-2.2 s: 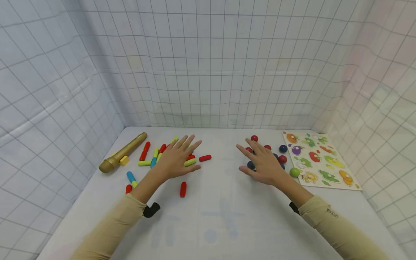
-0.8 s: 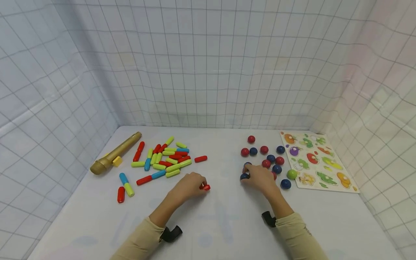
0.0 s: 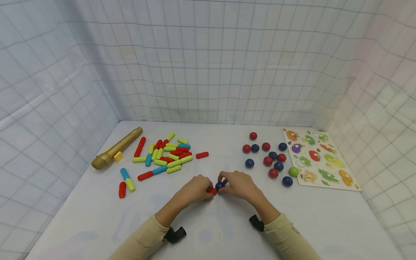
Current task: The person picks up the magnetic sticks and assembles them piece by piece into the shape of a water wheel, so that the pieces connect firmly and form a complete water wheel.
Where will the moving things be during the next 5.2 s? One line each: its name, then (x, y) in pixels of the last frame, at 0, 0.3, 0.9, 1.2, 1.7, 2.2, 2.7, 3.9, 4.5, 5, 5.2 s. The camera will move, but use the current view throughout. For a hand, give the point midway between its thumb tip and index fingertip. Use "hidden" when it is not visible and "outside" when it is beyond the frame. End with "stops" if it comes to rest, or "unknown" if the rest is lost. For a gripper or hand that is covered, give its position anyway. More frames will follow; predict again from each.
red magnetic stick: (213, 191) (210, 196) (218, 200) (219, 199) (220, 198) (222, 198) (225, 197) (230, 195) (227, 189) (226, 184) (225, 184)
lime green magnetic stick: (174, 169) (174, 169) (176, 168) (191, 170) (209, 185) (212, 188) (210, 191) (214, 195) (216, 196) (223, 197) (224, 197)
lime green magnetic stick: (174, 164) (174, 164) (174, 164) (174, 164) (174, 164) (174, 164) (179, 168) (208, 183) (211, 186) (212, 194) (212, 196)
left hand: (206, 196) (197, 182) (171, 162) (185, 171) (203, 187) (205, 190) (175, 168) (200, 184) (202, 187) (174, 165) (173, 166)

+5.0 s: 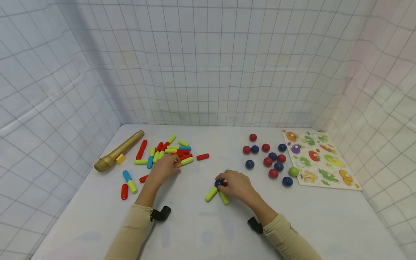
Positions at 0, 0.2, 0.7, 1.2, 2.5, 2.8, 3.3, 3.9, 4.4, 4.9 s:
red magnetic stick: (226, 184) (225, 184) (224, 184) (223, 184) (222, 183) (221, 181) (221, 177) (220, 173) (219, 173) (213, 174)
lime green magnetic stick: (211, 194) (212, 195) (213, 198) (213, 197) (215, 200) (217, 200) (221, 200) (222, 199) (223, 199) hidden
peach magnetic stick: (177, 165) (178, 165) hidden hidden (205, 192) (206, 194) (208, 196) (209, 197) (210, 197) (216, 199)
lime green magnetic stick: (187, 161) (187, 161) (187, 161) (187, 161) (187, 161) (191, 170) (192, 174) (207, 185) (211, 186) (209, 193)
left hand: (175, 166) (174, 167) (173, 168) (176, 162) (199, 183) (185, 170) (185, 175) (199, 186) (200, 187) unknown

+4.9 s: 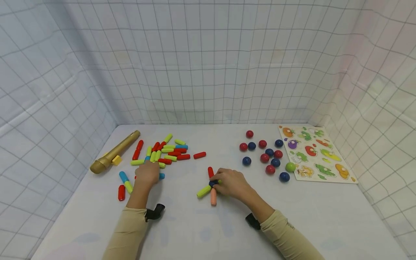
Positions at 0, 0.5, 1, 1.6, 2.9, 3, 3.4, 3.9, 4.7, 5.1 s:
lime green magnetic stick: hidden hidden hidden hidden (223, 178) (223, 178) (223, 178) (216, 174) (213, 173) (212, 172)
lime green magnetic stick: hidden hidden hidden hidden (223, 191) (224, 190) (224, 191) (225, 184) (223, 181) (224, 180)
peach magnetic stick: (213, 197) (215, 197) (215, 197) (215, 197) (212, 197) (212, 197) (213, 198) (221, 195) stops
lime green magnetic stick: (204, 191) (205, 194) (205, 194) (205, 193) (203, 194) (203, 194) (204, 195) (210, 199) (213, 199) (214, 199)
light blue magnetic stick: (159, 173) (161, 169) (197, 179) (204, 183) hidden hidden hidden hidden (202, 197) (202, 196)
dark blue magnetic ball: (246, 161) (246, 161) (246, 161) (246, 161) (232, 172) (231, 172) (231, 172) (219, 166) (213, 165) (212, 165)
red magnetic ball: (270, 170) (270, 170) (270, 170) (270, 170) (270, 170) (270, 170) (270, 170) (269, 170) (235, 173) (233, 174)
right hand: (205, 184) (205, 184) (205, 185) (205, 184) (225, 172) (225, 172) (228, 171) (261, 169) (228, 175) (226, 176)

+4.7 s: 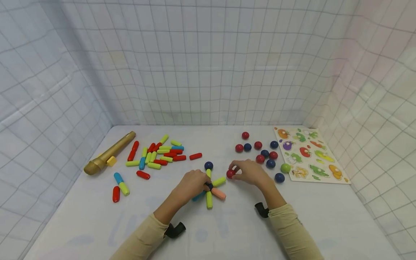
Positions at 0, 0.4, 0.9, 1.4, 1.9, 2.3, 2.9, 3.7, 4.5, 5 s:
red magnetic stick: hidden hidden hidden (199, 198) (198, 199) (198, 199) (199, 198) (205, 201) (209, 201) (210, 201)
lime green magnetic stick: (219, 182) (219, 181) (217, 180) (207, 173) (207, 173) (207, 174) (206, 172) hidden hidden hidden
peach magnetic stick: (218, 194) (219, 193) (220, 192) (218, 181) (218, 181) (217, 181) (218, 181) (213, 176) (210, 174) (209, 174)
lime green magnetic stick: (209, 200) (210, 200) (213, 200) (220, 191) (220, 192) (220, 192) (219, 191) (219, 184) stops
light blue magnetic stick: (198, 197) (198, 197) (201, 199) (213, 199) (212, 199) (212, 199) (211, 199) (217, 194) (219, 191) (219, 190)
dark blue magnetic ball: (209, 166) (208, 166) (202, 167) (183, 178) (185, 177) (184, 177) (184, 176) hidden hidden (185, 204)
red magnetic ball: (231, 174) (229, 175) (225, 173) (205, 167) (206, 167) (205, 167) (205, 166) (193, 170) (188, 173) (185, 175)
dark blue magnetic ball: (280, 178) (280, 178) (278, 178) (276, 178) (235, 170) (227, 174) (226, 175) (216, 168) (211, 166) (209, 167)
dark blue magnetic ball: (270, 164) (270, 164) (270, 164) (270, 164) (270, 164) (270, 164) (259, 167) (243, 171) (228, 176) (227, 175)
green magnetic ball: (285, 168) (285, 168) (285, 168) (285, 168) (285, 168) (285, 168) (285, 168) (285, 168) (285, 168) (268, 169)
right hand: (224, 175) (222, 177) (252, 170) (266, 178) (229, 172) (221, 175) (252, 160) (236, 171) (221, 177) unknown

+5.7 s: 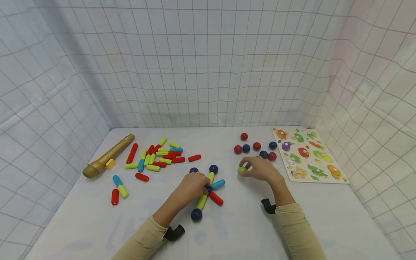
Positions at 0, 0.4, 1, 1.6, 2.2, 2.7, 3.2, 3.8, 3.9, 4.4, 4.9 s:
lime green magnetic stick: (202, 202) (202, 202) (201, 202) (206, 202) (207, 202) (208, 202) (208, 202) (221, 198) stops
lime green magnetic stick: hidden hidden hidden hidden (193, 200) (193, 200) (194, 197) (207, 197) stops
lime green magnetic stick: (211, 178) (212, 178) (211, 177) (205, 175) (202, 174) (202, 174) (202, 177) stops
light blue magnetic stick: (218, 184) (218, 184) (218, 185) (214, 182) (212, 181) (212, 179) (208, 185) (215, 172) stops
dark blue magnetic ball: (196, 214) (197, 214) (196, 215) (206, 217) (210, 216) (210, 216) (210, 216) (230, 207) stops
red magnetic ball: hidden hidden hidden (184, 206) (184, 207) (184, 206) (183, 205) (200, 209) stops
dark blue magnetic ball: (194, 170) (193, 170) (193, 171) (187, 174) (181, 178) (182, 178) (184, 179) (189, 186) stops
dark blue magnetic ball: (213, 169) (213, 169) (213, 169) (204, 168) (200, 168) (200, 169) (200, 169) (199, 170) stops
green magnetic ball: (242, 170) (230, 177) (228, 179) (222, 174) (217, 172) (217, 171) (216, 171) (215, 165) (214, 166) (217, 166) (219, 167)
red magnetic ball: (259, 159) (259, 159) (259, 159) (259, 164) (231, 186) (229, 192) hidden hidden hidden hidden (237, 177)
red magnetic stick: (194, 157) (194, 157) (194, 157) (194, 157) (194, 157) (194, 157) (196, 157) (198, 159) (202, 160) (209, 166) (210, 168)
left hand: (203, 190) (203, 190) (202, 190) (200, 189) (198, 188) (198, 188) (191, 164) (193, 161) (196, 162) (204, 166) (206, 168)
right hand: (235, 171) (222, 178) (223, 178) (248, 167) (225, 185) (221, 193) (199, 189) (205, 187) stops

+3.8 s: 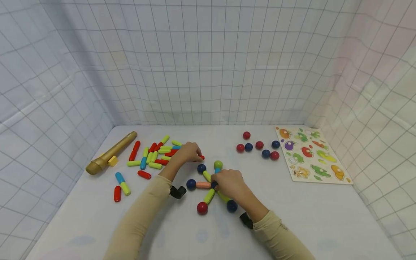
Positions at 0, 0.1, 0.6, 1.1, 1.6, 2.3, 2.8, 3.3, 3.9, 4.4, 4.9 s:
lime green magnetic stick: (209, 196) (210, 196) (210, 196) (210, 197) (210, 196) (209, 191) (209, 192) (209, 191) (208, 191) (209, 191) (207, 187)
peach magnetic stick: (203, 185) (203, 185) (203, 186) (203, 186) (202, 186) (207, 179) (207, 179) (207, 179) (206, 179) (206, 179) (209, 175)
lime green magnetic stick: (207, 176) (207, 176) (207, 177) (206, 177) (206, 177) (214, 172) (214, 172) (214, 172) (215, 170) (215, 171) (222, 168)
dark blue magnetic ball: (232, 206) (233, 205) (233, 205) (232, 205) (233, 204) (227, 208) (227, 208) (226, 208) (226, 208) (226, 207) (216, 209)
red magnetic ball: (202, 208) (203, 208) (203, 209) (203, 208) (203, 208) (199, 199) (199, 199) (198, 199) (198, 199) (198, 199) (195, 190)
dark blue magnetic ball: (191, 184) (191, 185) (191, 185) (191, 185) (190, 186) (197, 175) (196, 175) (196, 175) (196, 175) (195, 175) (201, 169)
dark blue magnetic ball: (202, 169) (201, 169) (200, 170) (200, 170) (198, 170) (210, 164) (210, 165) (211, 164) (214, 163) (214, 163) (223, 163)
green magnetic ball: (218, 165) (217, 165) (220, 165) (222, 166) (220, 165) (232, 166) (232, 166) (233, 167) (236, 168) (236, 168) hidden
red magnetic stick: (201, 157) (204, 158) (211, 165) (213, 167) (210, 168) (221, 166) (221, 165) (222, 166) (225, 166) (224, 166) (228, 166)
red magnetic stick: (180, 158) (180, 158) (180, 158) (180, 158) (184, 156) (189, 153) (200, 168) (202, 168) (205, 169) (205, 169) (212, 166)
left hand: (195, 159) (198, 160) (206, 165) (208, 167) (181, 155) (184, 154) (197, 167) (200, 166) (201, 167) (165, 160) (166, 160)

